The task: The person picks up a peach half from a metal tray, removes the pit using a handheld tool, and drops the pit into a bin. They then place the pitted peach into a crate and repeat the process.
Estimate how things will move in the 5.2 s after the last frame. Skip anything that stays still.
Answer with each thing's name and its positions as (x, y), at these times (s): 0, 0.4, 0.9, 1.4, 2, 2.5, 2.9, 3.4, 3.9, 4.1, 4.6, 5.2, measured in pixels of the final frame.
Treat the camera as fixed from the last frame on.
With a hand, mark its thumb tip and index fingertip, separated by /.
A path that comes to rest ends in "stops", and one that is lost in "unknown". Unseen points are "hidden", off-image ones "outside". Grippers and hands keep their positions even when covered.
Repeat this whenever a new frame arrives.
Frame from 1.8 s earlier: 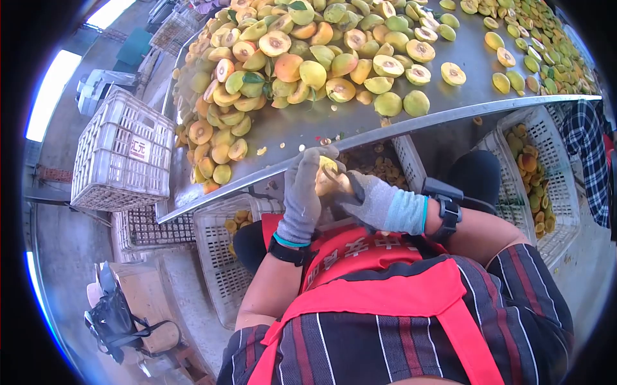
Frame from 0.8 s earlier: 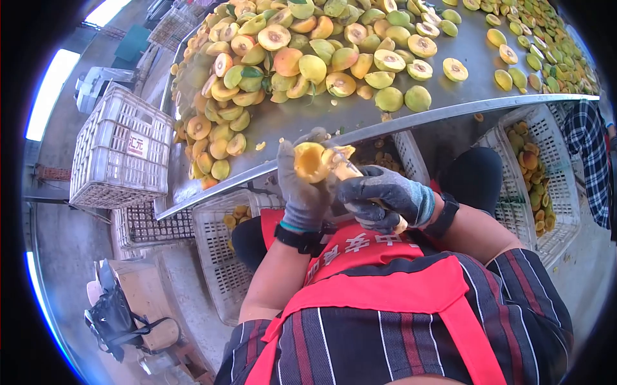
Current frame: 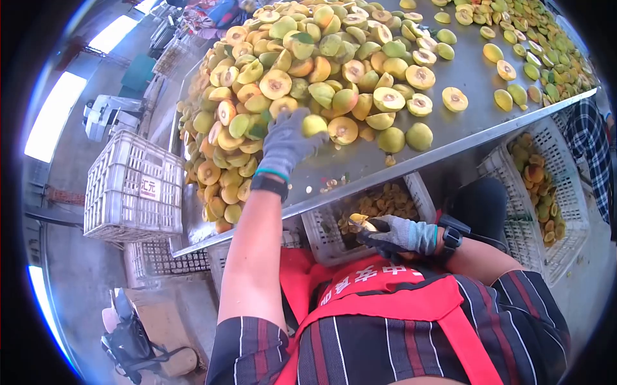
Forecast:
wooden-handled pitting tool: (367, 225) (363, 224) (351, 218) (353, 222) (363, 247) (349, 232) (348, 239) (348, 241) (344, 242) (341, 241) (339, 248) (371, 232)
orange-yellow peach half: (279, 171) (276, 192) (322, 223) (318, 223) (328, 219) (341, 218) (344, 226) (342, 219) (294, 225) (283, 237) (326, 231) hidden
left hand: (322, 139)/(305, 114) (281, 186)/(280, 169) (297, 208)/(324, 193) (295, 212)/(315, 190) (320, 220)/(322, 192) (331, 200)/(337, 191) (343, 206)/(351, 199) (329, 199)/(339, 191) (268, 209)/(287, 196) (256, 220)/(276, 205) (310, 208)/(327, 201) (243, 218)/(226, 209)
right hand: (362, 240)/(367, 243) (355, 243)/(358, 243) (344, 233)/(346, 228) (344, 232)/(350, 238) (347, 233)/(349, 253) (338, 248)/(343, 248) (340, 259)/(345, 257) (335, 250)/(349, 267) (341, 262)/(345, 269) (338, 254)/(343, 261) (341, 267)/(342, 253) (372, 246)/(384, 232)

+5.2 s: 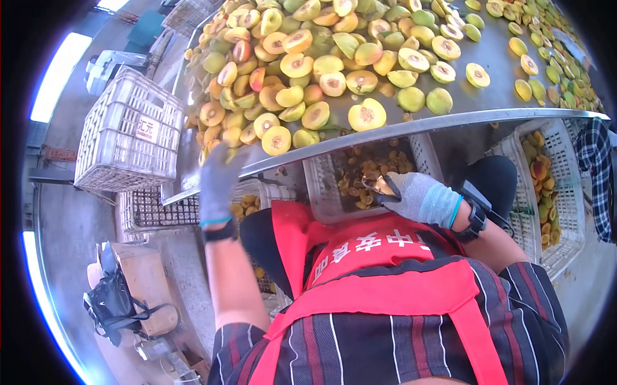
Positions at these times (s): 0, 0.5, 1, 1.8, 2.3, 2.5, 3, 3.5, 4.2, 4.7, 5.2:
wooden-handled pitting tool: (383, 186) (361, 158) (354, 162) (359, 182) (401, 174) (397, 175) (417, 145) (393, 155) (367, 187) (373, 172) (399, 167)
yellow peach half: (276, 141) (308, 135) (339, 150) (359, 156) (249, 180) hidden hidden hidden hidden hidden hidden
large yellow peach half: (366, 116) (366, 116) (366, 116) (366, 116) (366, 116) (366, 116) (377, 108) (363, 146) (363, 167) (365, 147) (246, 185)
left hand: (245, 156)/(227, 147) (306, 132)/(306, 116) (314, 137)/(333, 128) (346, 132)/(359, 129) (246, 169)/(244, 160) (263, 144)/(257, 133) (383, 109)/(376, 92) (343, 129)/(360, 116) (354, 145)/(364, 144) (344, 125)/(357, 120) (244, 170)/(241, 157)
right hand: (382, 200)/(395, 188) (355, 180)/(358, 174) (346, 178)/(350, 166) (353, 197)/(358, 210) (399, 182)/(404, 204) (396, 187)/(399, 206) (407, 153)/(399, 160) (383, 165)/(379, 162) (361, 205)/(367, 206) (373, 178)/(376, 200) (399, 170)/(405, 192)

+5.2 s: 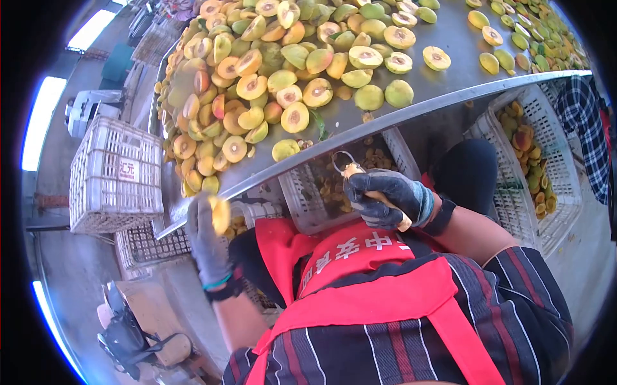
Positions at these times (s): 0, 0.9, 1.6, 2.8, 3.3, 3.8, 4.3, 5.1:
wooden-handled pitting tool: (355, 174) (347, 152) (327, 178) (325, 199) (314, 188) (316, 186) (326, 198) (353, 180)
yellow peach half: (295, 117) (312, 150) (303, 169) (308, 180) (300, 163) (291, 171) (302, 172) hidden
left hand: (213, 201)/(209, 189) (315, 153)/(311, 129) (272, 152)/(297, 138) (322, 178)/(331, 161) (283, 148)/(299, 130) (268, 156)/(284, 140) (286, 158)/(294, 143) (292, 143)/(276, 132)
right hand: (356, 177)/(364, 198) (337, 162)/(331, 162) (317, 192)/(316, 197) (322, 219)/(319, 210) (321, 190)/(330, 212) (311, 209)/(317, 212) (328, 214)/(332, 194) (350, 197)/(357, 181)

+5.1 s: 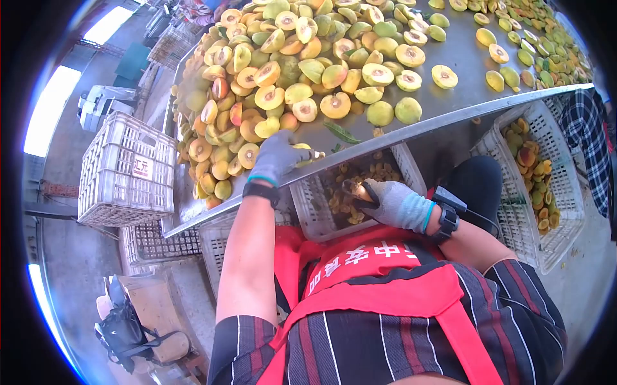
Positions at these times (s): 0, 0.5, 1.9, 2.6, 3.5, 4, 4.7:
wooden-handled pitting tool: (362, 191) (331, 175) (330, 200) (338, 199) (335, 194) (335, 187) (335, 199)
yellow-green peach half: (303, 152) (304, 171) (325, 181) (286, 190) hidden hidden hidden
yellow peach half: (250, 155) (250, 155) (250, 155) (250, 155) (266, 165) (306, 183) (322, 188)
left hand: (306, 153)/(291, 142) (277, 158)/(303, 142) (320, 163)/(334, 164) (259, 177)/(283, 165) (268, 166)/(262, 152) (281, 173)/(298, 158) (307, 163)/(330, 170)
right hand: (359, 207)/(366, 192) (324, 192)/(327, 181) (332, 227)/(332, 229) (336, 214)/(341, 224) (327, 207)/(335, 213) (323, 196)/(331, 204) (326, 214)/(330, 211)

